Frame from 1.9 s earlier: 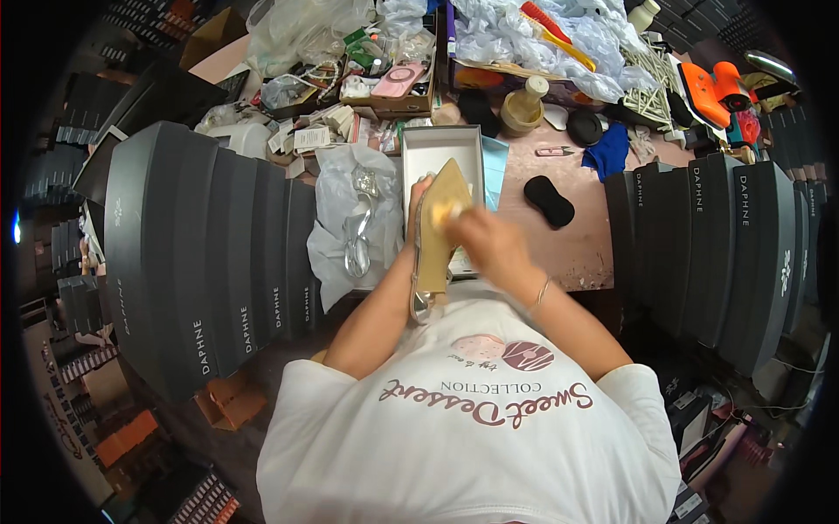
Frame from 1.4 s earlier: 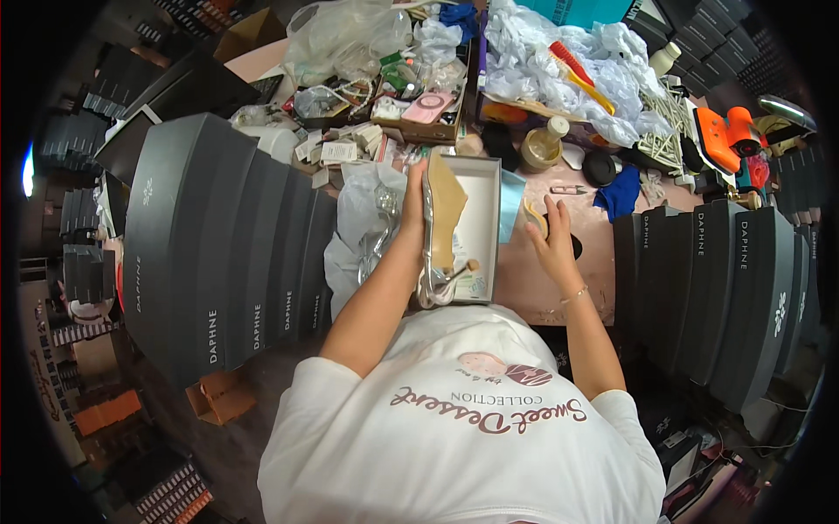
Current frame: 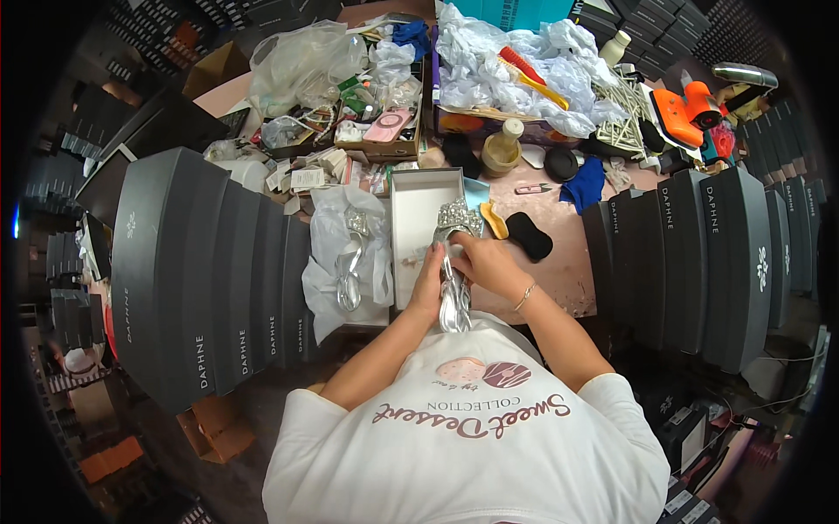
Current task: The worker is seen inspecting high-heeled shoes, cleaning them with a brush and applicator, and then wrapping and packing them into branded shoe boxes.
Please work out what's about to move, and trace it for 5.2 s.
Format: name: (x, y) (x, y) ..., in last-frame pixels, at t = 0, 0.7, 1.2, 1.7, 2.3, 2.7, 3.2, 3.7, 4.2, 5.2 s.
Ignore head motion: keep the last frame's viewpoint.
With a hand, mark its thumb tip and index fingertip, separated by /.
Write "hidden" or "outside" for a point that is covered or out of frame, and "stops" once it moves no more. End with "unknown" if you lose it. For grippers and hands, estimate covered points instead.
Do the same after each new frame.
silver jeweled high-heeled shoe: (455, 262) (467, 261) (458, 248) (452, 255) (436, 260) (435, 234) (423, 238) stops
silver jeweled high-heeled shoe: (351, 259) (351, 259) (351, 259) (351, 259) (351, 259) (353, 257) (334, 251) (338, 257) stops
white shoe insert: hidden (449, 239) (459, 241) (452, 257) (443, 247) (433, 232) stops
white tissue paper strip: (334, 229) (334, 229) (334, 229) (334, 229) (334, 229) (334, 229) (361, 226) (402, 214) (442, 247) (429, 276)
left hand: (436, 243)/(454, 247) (417, 241)/(446, 245) (410, 237)/(439, 235) (411, 241)/(447, 240) (419, 248)/(449, 245) (355, 271)/(342, 257) (355, 284)/(335, 267) (349, 278)/(346, 257) (417, 241)/(434, 223) (406, 262)/(409, 251)
right hand: (453, 261)/(456, 243) (444, 252)/(445, 245) (483, 256)/(474, 245) (473, 280)/(467, 270) (453, 267)/(457, 241) (434, 262)/(449, 232) (374, 246)/(371, 240) (477, 209)/(478, 202) (500, 284)/(509, 287) (459, 264)/(463, 258)

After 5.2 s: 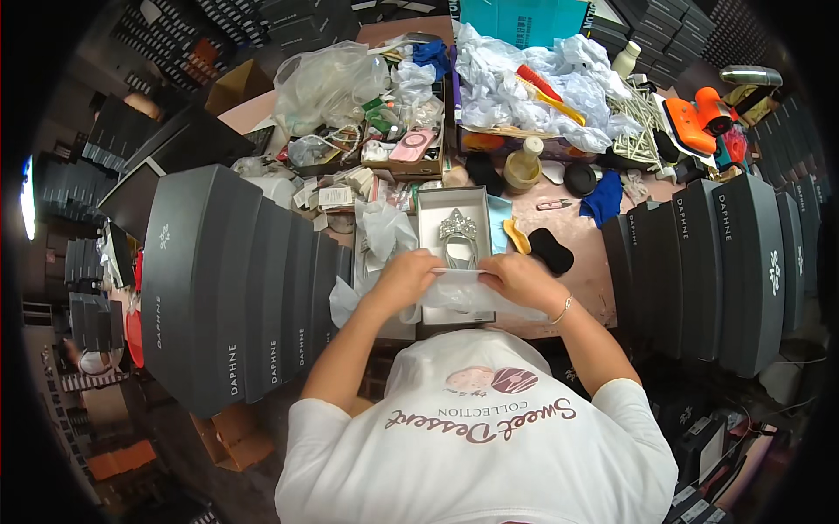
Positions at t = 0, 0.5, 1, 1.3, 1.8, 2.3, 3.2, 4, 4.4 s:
silver jeweled high-heeled shoe: (372, 265) (372, 272) (372, 279) (373, 282) (356, 299) (338, 298) (398, 317) (464, 350) (462, 346)
white tissue paper strip: (456, 290) (449, 284) (434, 290) (461, 274) (448, 228) (482, 207) (402, 232) (437, 285) (436, 274)
left hand: (433, 276)/(436, 265) (396, 280)/(394, 276) (376, 275)/(372, 273) (371, 282)/(364, 279) (353, 298)/(365, 301) (344, 303)/(337, 286) (376, 332)/(384, 300) (463, 341)/(471, 302) (469, 330)/(481, 298)
right hand: (484, 278)/(488, 272) (577, 268)/(577, 263) (487, 271)/(489, 270) (511, 264)/(513, 260) (488, 209)/(488, 210) (506, 199)/(515, 207) (453, 229)/(457, 224) (501, 299)/(499, 294) (503, 302)/(497, 290)

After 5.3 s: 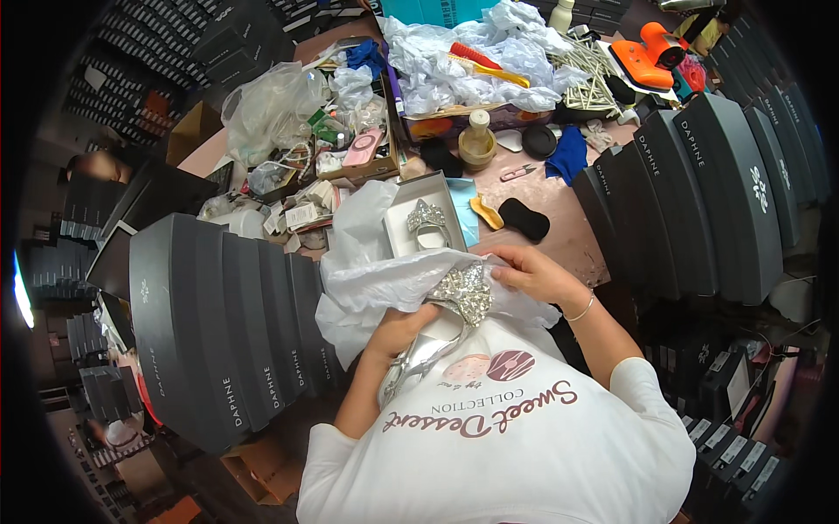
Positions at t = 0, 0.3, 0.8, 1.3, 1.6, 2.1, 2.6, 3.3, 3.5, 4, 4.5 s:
silver jeweled high-heeled shoe: (429, 233) (429, 233) (429, 233) (429, 233) (429, 233) (429, 233) (429, 233) (429, 233) (429, 233) (429, 233) (431, 254)
silver jeweled high-heeled shoe: (439, 321) (433, 309) (417, 309) (408, 297) (388, 287) (425, 276) (433, 280) (419, 285) (418, 279) (347, 274) (354, 277)
white tissue paper strip: (413, 278) (415, 279) (426, 264) (416, 259) (406, 238) (408, 235) (418, 242) (394, 246) (392, 241) (326, 248) (338, 261)
left hand: (439, 307)/(440, 278) (432, 293)/(437, 255) (423, 285)/(410, 246) (410, 284)/(397, 247) (387, 274)/(371, 234) (410, 256)/(398, 235) (421, 259)/(397, 224) (412, 262)/(383, 231) (407, 261)/(379, 230) (351, 262)/(319, 237) (437, 278)/(423, 269)
right hand: (494, 273)/(476, 261) (482, 268)/(466, 244) (448, 305)/(433, 294) (447, 315)/(437, 279) (455, 232)/(457, 230) (415, 268)/(417, 259) (444, 286)/(440, 277) (418, 261)/(408, 225) (417, 265)/(403, 230) (441, 273)/(436, 233) (454, 255)/(451, 229)

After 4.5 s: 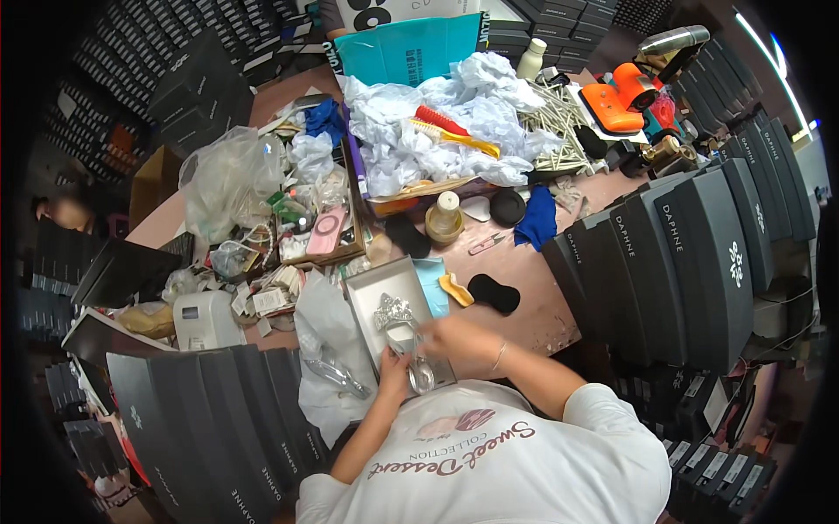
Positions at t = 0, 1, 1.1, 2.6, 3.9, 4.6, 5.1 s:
crumpled white paper wad: hidden (431, 251) (430, 276) (508, 172) stops
white tissue paper strip: hidden hidden hidden (504, 111) (388, 318) (399, 361) (382, 369)
left hand: (410, 354)/(395, 343) (425, 272)/(423, 263) (419, 297)/(423, 294) (461, 176)/(449, 175) (315, 333)/(312, 319) (307, 377)/(306, 384) (293, 373)/(303, 361)
right hand: (427, 343)/(422, 315) (454, 250)/(456, 219) (443, 300)/(444, 260) (510, 102)/(503, 102) (473, 284)/(465, 275) (533, 327)/(526, 316) (441, 336)/(444, 331)

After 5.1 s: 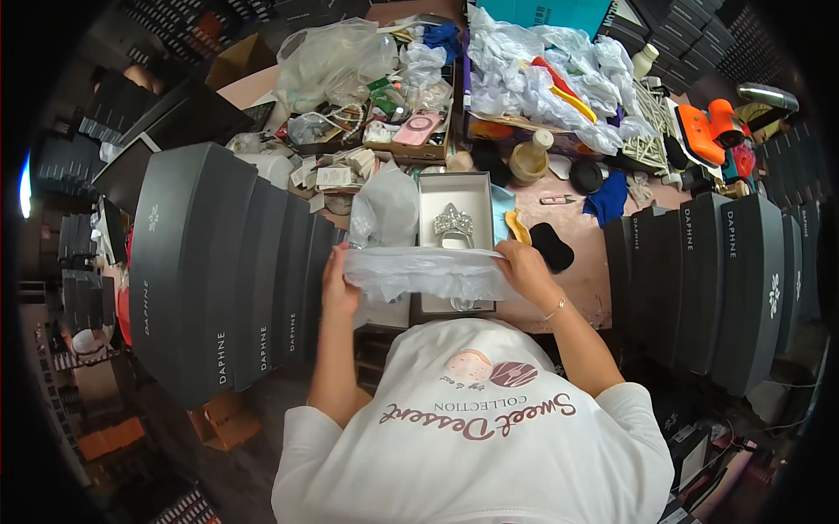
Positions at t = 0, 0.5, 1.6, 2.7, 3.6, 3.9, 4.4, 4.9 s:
silver jeweled high-heeled shoe: (455, 238) (455, 238) (455, 238) (457, 261) (467, 318) (463, 316) (456, 320) (448, 320)
white shoe insert: (455, 242) (455, 242) (455, 242) (456, 246) (473, 317) (468, 313) (460, 320) (456, 318)
white tissue paper strip: (426, 272) (446, 277) (467, 298) (518, 220) (441, 247) (437, 247) (421, 273) (441, 275)
left hand: (335, 249)/(348, 243) (350, 266)/(330, 252) (433, 281)/(430, 279) (448, 277)/(455, 274) (457, 289)/(463, 273) (446, 288)/(458, 274) (453, 309)/(457, 280) (448, 300)/(448, 281)
right hand: (495, 260)/(499, 257) (520, 273)/(520, 267) (572, 296)/(579, 280) (546, 223)/(539, 209) (513, 287)/(505, 271) (513, 277)/(501, 275) (505, 290)/(494, 284) (503, 264)/(498, 246)

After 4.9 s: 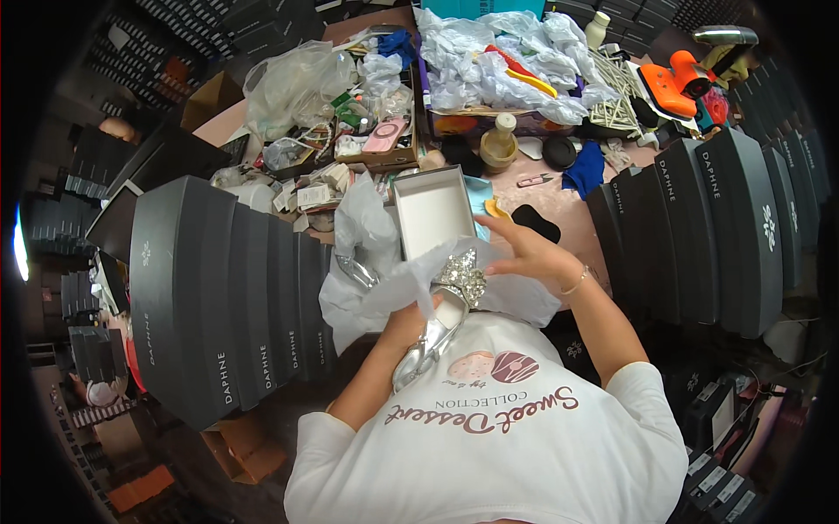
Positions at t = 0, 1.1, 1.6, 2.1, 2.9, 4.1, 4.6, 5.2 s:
silver jeweled high-heeled shoe: (440, 314) (426, 307) (427, 267) (448, 270) (447, 270) (451, 264) (467, 263) (455, 269)
white tissue paper strip: (426, 271) (441, 275) (431, 233) (437, 231) (430, 227) (441, 274) (445, 298) (426, 299)
left hand: (438, 295)/(436, 276) (431, 295)/(434, 271) (417, 253)/(399, 226) (441, 247)/(417, 215) (437, 248)/(416, 216) (415, 249)/(414, 233) (444, 286)/(435, 252) (439, 317)/(426, 279)
right hand: (485, 250)/(478, 234) (459, 297)/(459, 280) (452, 222)/(459, 221) (450, 286)/(439, 266) (447, 251)/(444, 214) (459, 283)/(460, 264) (469, 271)/(456, 262) (481, 256)/(457, 261)

